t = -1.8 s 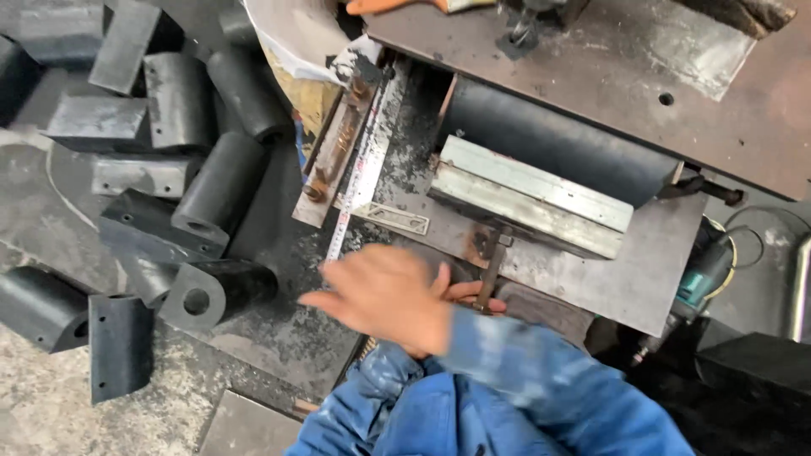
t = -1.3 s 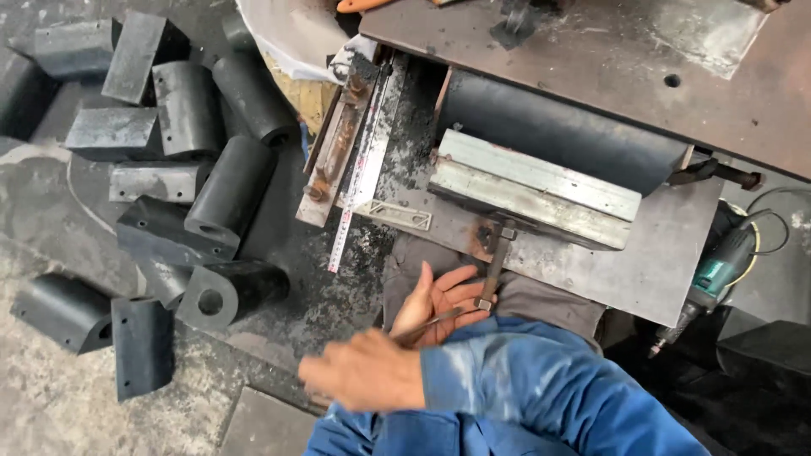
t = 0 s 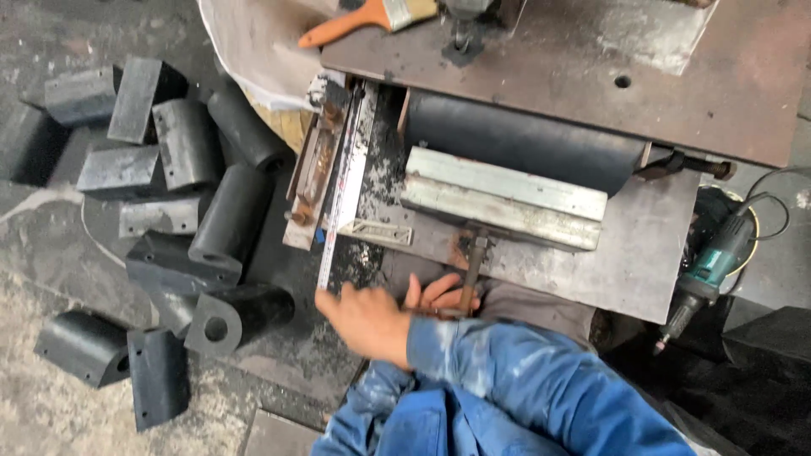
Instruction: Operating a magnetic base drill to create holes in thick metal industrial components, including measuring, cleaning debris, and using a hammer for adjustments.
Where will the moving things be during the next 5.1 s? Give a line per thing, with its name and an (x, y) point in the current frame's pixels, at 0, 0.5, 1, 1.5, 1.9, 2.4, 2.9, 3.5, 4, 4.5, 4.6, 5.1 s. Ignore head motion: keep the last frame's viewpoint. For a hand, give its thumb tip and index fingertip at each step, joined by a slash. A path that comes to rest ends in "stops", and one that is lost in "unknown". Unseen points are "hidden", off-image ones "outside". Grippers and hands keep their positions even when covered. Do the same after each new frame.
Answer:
steel open-end wrench: (424, 313) (485, 363) (546, 293) (555, 299) (543, 298) (540, 316) (440, 346) outside outside outside outside outside
long rusty clamp bolt: (473, 275) (466, 278) (470, 276) (466, 278) (467, 280) (466, 280) (477, 276) (465, 294) (457, 285) (462, 285) (470, 285) (465, 291)
left hand: (411, 283)/(458, 283) (410, 279)/(467, 285) (422, 277)/(484, 291) (435, 277)/(490, 290) (435, 278)/(489, 291) (434, 285)/(484, 293) (439, 278)/(475, 295) (477, 322)/(469, 335) (474, 318)/(466, 333) (471, 304)/(472, 323) (472, 304)/(478, 326) (457, 288)/(479, 315)
right hand: (338, 325)/(319, 297) (457, 381)/(452, 366) (659, 269)/(610, 278) (669, 278)/(623, 286) (638, 267)/(602, 279) (617, 302)/(592, 302) (349, 377)/(339, 357) outside outside outside outside outside

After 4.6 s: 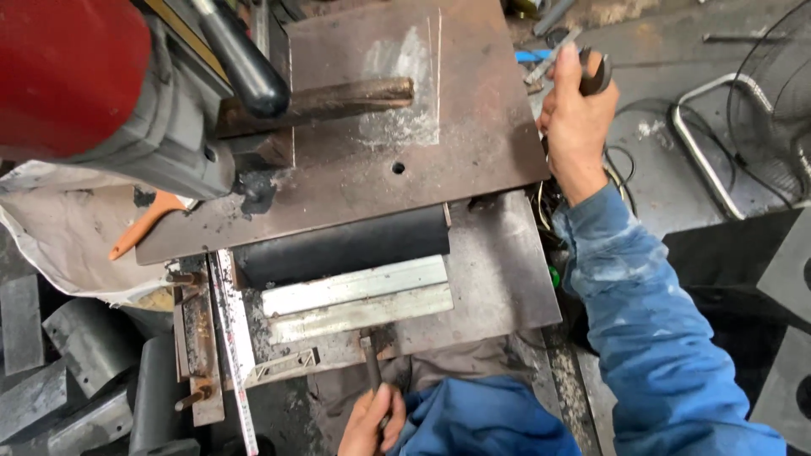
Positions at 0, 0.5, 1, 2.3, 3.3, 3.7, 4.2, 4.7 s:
steel open-end wrench: (573, 108) (572, 91) (567, 104) (573, 245) (572, 241) (572, 239) (664, 189) (521, 253)
long rusty clamp bolt: (373, 370) (376, 376) (371, 376) (384, 378) (377, 390) (389, 377) (377, 380) (380, 376)
left hand: (381, 388)/(396, 406) (367, 377)/(399, 391) (390, 387)/(402, 401) (404, 399)/(404, 410) (402, 405)/(396, 420) (417, 395)/(405, 412) (396, 396)/(405, 411) (395, 406)/(390, 415)
right hand: (574, 46)/(565, 75) (561, 39)/(553, 69) (566, 37)/(559, 69) (574, 257)/(572, 246) (612, 89)/(621, 88) (564, 249)/(579, 246) (700, 183)/(718, 187) (511, 269)/(526, 277)

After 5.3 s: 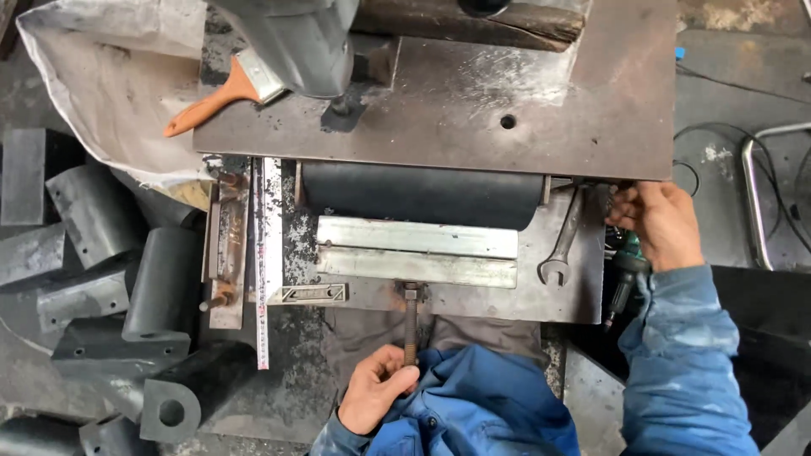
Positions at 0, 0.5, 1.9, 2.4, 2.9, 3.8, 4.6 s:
dark clamp bolt: (596, 187) (596, 187) (615, 191) hidden hidden hidden hidden
block of welded square steel tubes: (417, 252) (417, 252) (417, 252) (417, 252) (424, 256) (471, 266) (627, 305)
steel plate with welded square tube: (550, 189) (550, 189) (550, 189) (563, 197) (621, 304) (617, 104) (617, 104)
left hand: (409, 371)/(411, 364) (409, 365)/(412, 351) (387, 342)/(408, 331) (352, 297)/(334, 277) (327, 279)/(313, 260) (399, 280)/(402, 268) (427, 309)/(430, 295)
right hand: (640, 171)/(623, 190) (634, 177)/(619, 180) (639, 193)/(650, 176) (561, 204)/(570, 177) (633, 315)/(633, 260) (514, 309)/(523, 235) (666, 376)/(709, 294)

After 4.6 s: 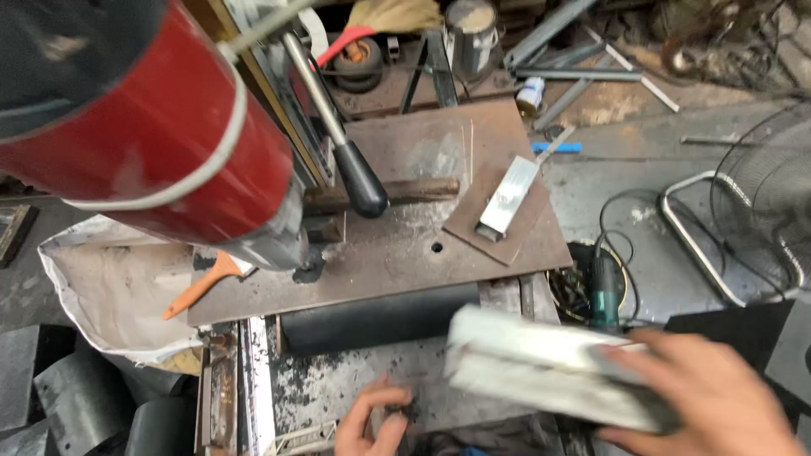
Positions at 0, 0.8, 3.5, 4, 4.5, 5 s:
block of welded square steel tubes: (558, 370) (505, 118) (536, 123) stops
wooden-handled hammer: (387, 194) (387, 194) hidden outside hidden hidden
drill feed handle with black grips: (360, 179) (360, 179) (369, 189) (452, 189) (404, 190) (398, 178)
red and grey drill motor: (171, 146) (171, 146) (171, 146) outside outside (208, 138)
left hand: (402, 418)/(402, 403) (414, 433)/(419, 429) (157, 329)/outside outside outside unknown
right hand: (614, 429)/(609, 345) (505, 147)/(524, 84) (366, 212)/(363, 176) (383, 218)/(375, 176) (405, 230)/(402, 192) (448, 295)/(438, 278)

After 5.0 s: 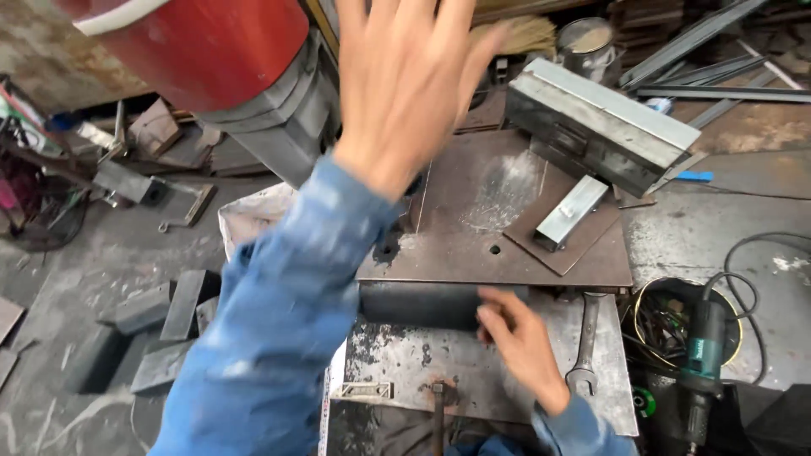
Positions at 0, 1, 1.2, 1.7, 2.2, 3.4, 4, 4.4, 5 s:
steel open-end wrench: (587, 339) (591, 351) (592, 354) (591, 323) (602, 322) stops
black D-shaped rubber fender: (441, 307) (441, 307) (441, 307) (441, 307) (441, 307) (602, 403) (610, 401) (567, 383) (520, 369)
white measuring tape strip: hidden hidden (325, 372) (325, 372) (325, 372) (325, 372) (334, 369) (309, 389) (320, 375)
right hand: (485, 310)/(480, 292) (459, 267)/(457, 246) (550, 383)/(558, 364) (573, 327)/(594, 303) (585, 325)/(598, 305) outside (439, 405)/(450, 353) (577, 425)/(595, 376) (420, 390)/(420, 347)

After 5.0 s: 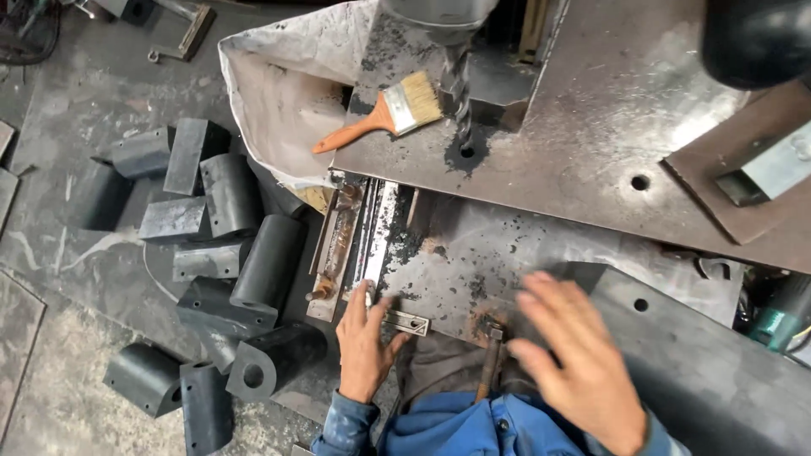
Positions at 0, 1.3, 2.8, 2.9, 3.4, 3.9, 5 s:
black D-shaped rubber fender: (697, 367) (732, 389) (728, 375) (728, 376) (730, 375) (725, 372) (738, 372)
white measuring tape strip: (364, 272) hidden (791, 338) (789, 337) (789, 337) (784, 336) (710, 312)
left hand: (405, 335)/(385, 297) (376, 369)/(388, 358) (609, 308)/(608, 299) (607, 308)/(607, 300) (605, 304)/(606, 298) (604, 303)/(605, 295) (555, 290)/(551, 275)
right hand: (516, 343)/(529, 295) outside outside outside outside outside outside

